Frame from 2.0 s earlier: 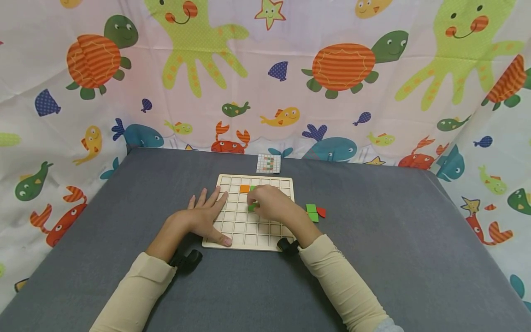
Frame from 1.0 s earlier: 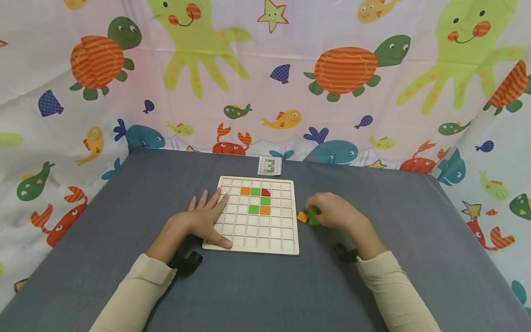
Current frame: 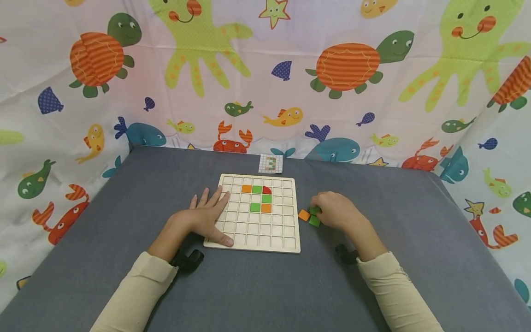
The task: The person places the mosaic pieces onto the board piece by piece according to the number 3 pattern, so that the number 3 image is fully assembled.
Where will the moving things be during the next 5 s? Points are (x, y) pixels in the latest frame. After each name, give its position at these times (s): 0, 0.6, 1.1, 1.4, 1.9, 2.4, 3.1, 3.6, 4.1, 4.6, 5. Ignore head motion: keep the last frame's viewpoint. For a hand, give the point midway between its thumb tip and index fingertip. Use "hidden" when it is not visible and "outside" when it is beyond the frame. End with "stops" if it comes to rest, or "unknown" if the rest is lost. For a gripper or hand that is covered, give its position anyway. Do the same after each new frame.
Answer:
green square tile: (314, 210) (312, 209) (299, 211) (289, 214) (278, 218) (273, 219) (266, 218) stops
right hand: (318, 212) (314, 211) (302, 214) (294, 217) (282, 220) (277, 221) (270, 221) (274, 225) (303, 215) (329, 214) (324, 215)

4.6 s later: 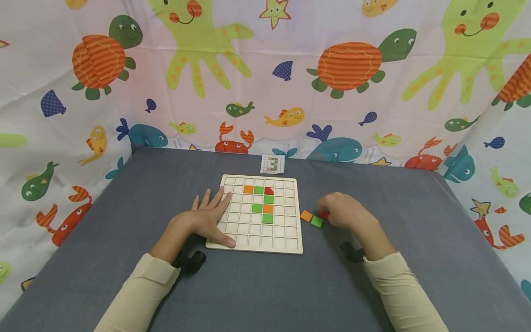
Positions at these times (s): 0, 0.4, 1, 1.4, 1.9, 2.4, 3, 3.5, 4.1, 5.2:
red quarter-circle tile: (324, 215) (324, 214) (321, 211) (313, 214) (294, 224) (278, 229) (269, 230) stops
green square tile: (317, 221) (317, 221) (317, 221) (317, 221) (317, 221) (317, 221) (317, 221) (317, 221) (314, 219) (298, 219)
right hand: (331, 215) (326, 216) (324, 214) (312, 218) (292, 227) (276, 232) (268, 232) (267, 233) (308, 220) (293, 220)

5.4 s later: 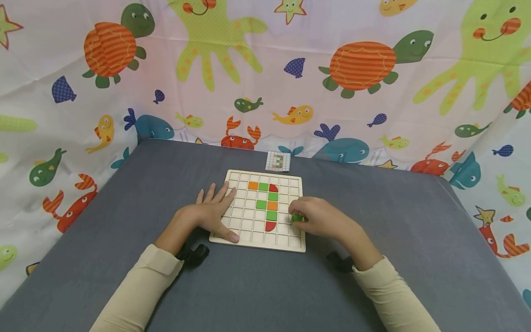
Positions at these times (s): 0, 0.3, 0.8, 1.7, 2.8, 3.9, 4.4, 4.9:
green square tile: (297, 218) (285, 219) (271, 219) (259, 226) stops
orange square tile: (311, 213) (311, 213) (311, 213) (311, 213) (307, 212) (298, 210) (281, 214) (263, 219)
right hand: (293, 221) (282, 222) (269, 224) (258, 229) (308, 212) (295, 214) (281, 217) (264, 221)

